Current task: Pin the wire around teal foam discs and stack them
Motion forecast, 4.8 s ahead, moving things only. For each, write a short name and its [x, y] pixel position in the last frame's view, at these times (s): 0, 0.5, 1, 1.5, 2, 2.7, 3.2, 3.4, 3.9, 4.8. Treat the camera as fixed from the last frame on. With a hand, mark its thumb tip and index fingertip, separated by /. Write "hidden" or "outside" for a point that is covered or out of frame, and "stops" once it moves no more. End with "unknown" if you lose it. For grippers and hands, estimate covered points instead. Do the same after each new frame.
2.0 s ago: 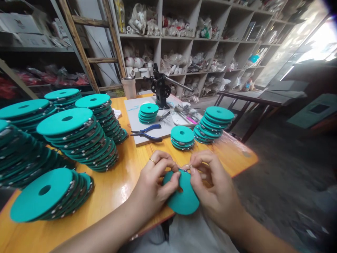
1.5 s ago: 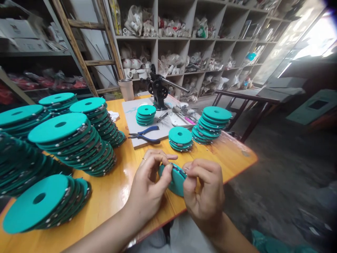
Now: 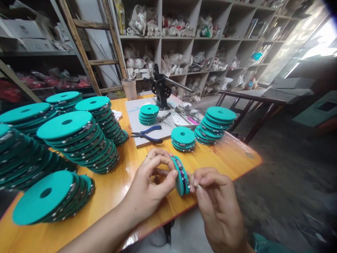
teal foam disc wound with wire: [181, 176] [190, 183] [193, 182] [198, 183] [195, 183] [196, 181] [192, 180] stops
left hand: [177, 170]/[175, 175] [185, 179]/[183, 183] [189, 175]/[188, 180] [192, 178]/[193, 182] [192, 177]/[192, 180] [190, 175]/[189, 180] [190, 177]/[192, 180] [190, 179]/[192, 181] [191, 178]/[192, 181] [204, 192]/[187, 155]
right hand: [201, 189]/[201, 189] [205, 197]/[207, 197] [213, 185]/[221, 182] [220, 191]/[211, 193] unknown

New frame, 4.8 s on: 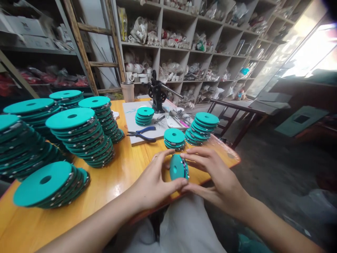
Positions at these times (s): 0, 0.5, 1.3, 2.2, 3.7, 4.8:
teal foam disc wound with wire: [179, 170] [179, 168] [172, 197] [39, 181] stops
teal foam disc wound with wire: [174, 136] [174, 136] [174, 136] [175, 142] [179, 166] [178, 163]
left hand: [188, 180]/[176, 151] [188, 178]/[182, 154] [166, 205]/[181, 161] [39, 196]/[60, 160] [156, 168]/[158, 174] [146, 177]/[146, 180]
right hand: [187, 181]/[185, 158] [187, 181]/[180, 163] [175, 148]/[171, 134] [177, 154]/[172, 143] [189, 176]/[175, 168] [159, 170]/[156, 173]

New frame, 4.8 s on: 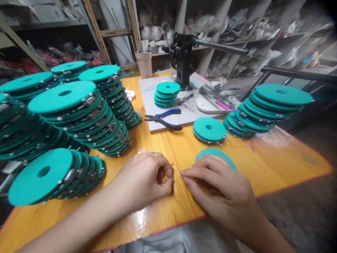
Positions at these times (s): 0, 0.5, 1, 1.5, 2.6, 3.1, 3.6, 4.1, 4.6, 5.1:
left hand: [170, 179]/[169, 181] [191, 171]/[183, 169] [194, 173]/[181, 167] [193, 174]/[183, 169] [194, 176]/[184, 170] [196, 178]/[184, 171] [190, 173]/[181, 171] [185, 176]/[168, 168] [191, 166]/[170, 163] [198, 178]/[202, 179]
right hand: [190, 175]/[185, 179] [200, 176]/[202, 187] [200, 177]/[201, 186] [200, 179]/[200, 186] [201, 178]/[202, 185] [201, 178]/[201, 186] [196, 176]/[193, 181] [196, 176]/[189, 180] [192, 174]/[189, 176] [202, 173]/[201, 178]

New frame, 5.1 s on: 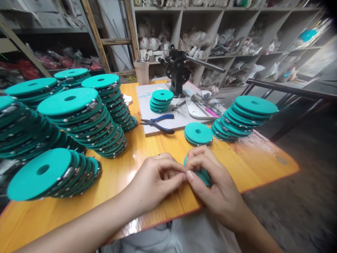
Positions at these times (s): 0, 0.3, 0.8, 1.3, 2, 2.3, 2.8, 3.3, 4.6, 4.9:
teal foam disc wound with wire: [199, 169] [199, 169] [199, 169] [199, 169] [199, 169] [199, 168] [199, 169] [193, 159] [191, 166] [193, 168]
left hand: [186, 175]/[190, 177] [183, 173]/[184, 173] [184, 171]/[185, 172] [183, 170]/[185, 172] [180, 170]/[178, 173] [178, 168]/[177, 175] [183, 181]/[187, 189] [190, 164]/[191, 169] [187, 159]/[192, 163] [187, 159]/[192, 162]
right hand: [189, 170]/[188, 175] [192, 169]/[193, 176] [192, 175]/[193, 179] [191, 174]/[191, 179] [188, 166]/[183, 169] [192, 171]/[187, 171] [207, 184]/[213, 156] [199, 165]/[197, 146] [202, 157]/[193, 151] [194, 153]/[196, 155]

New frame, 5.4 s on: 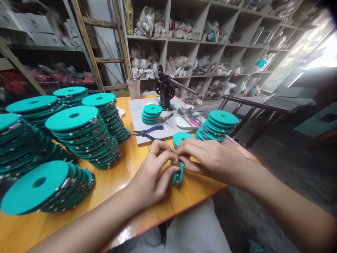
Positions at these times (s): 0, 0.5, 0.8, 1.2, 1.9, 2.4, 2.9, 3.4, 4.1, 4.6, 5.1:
teal foam disc wound with wire: [177, 171] [175, 167] [174, 169] [173, 168] [175, 170] [174, 171] [176, 169] [179, 169] [176, 168] [166, 155] [32, 182]
left hand: [175, 167]/[178, 168] [175, 162]/[176, 164] [175, 158]/[175, 162] [175, 156]/[174, 161] [175, 158]/[176, 161] [176, 158]/[176, 162] [176, 165]/[175, 170] [177, 167]/[176, 173] [177, 165]/[175, 169] [180, 186]/[182, 132] [39, 203]/[32, 164]
right hand: [182, 158]/[181, 157] [190, 171]/[181, 167] [186, 168]/[178, 164] [189, 171]/[177, 165] [185, 169]/[179, 166] [186, 171]/[181, 168] [186, 177]/[182, 164] [186, 184]/[182, 164] [183, 181]/[177, 164] [206, 153]/[196, 139] [186, 152]/[178, 142]

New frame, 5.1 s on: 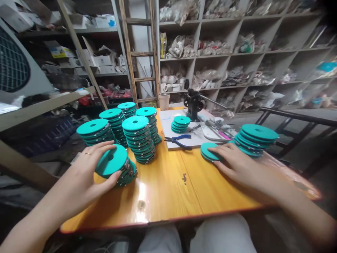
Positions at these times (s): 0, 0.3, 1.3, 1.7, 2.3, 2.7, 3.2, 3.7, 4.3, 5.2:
teal foam disc wound with wire: [211, 150] [214, 153] [210, 162] [208, 168] stops
left hand: [118, 171]/[117, 148] [121, 171]/[124, 150] [206, 165]/[203, 172] [187, 161]/[186, 166] [189, 167]/[188, 173] [188, 180]/[184, 179] [186, 182]/[186, 185] [196, 166]/[192, 166] stops
right hand: [216, 160]/[208, 151] [214, 163]/[209, 150] [212, 173]/[204, 158] [220, 177]/[204, 167] [194, 167]/[192, 171] [198, 169]/[194, 172] [197, 168]/[196, 172] [200, 168]/[200, 172] stops

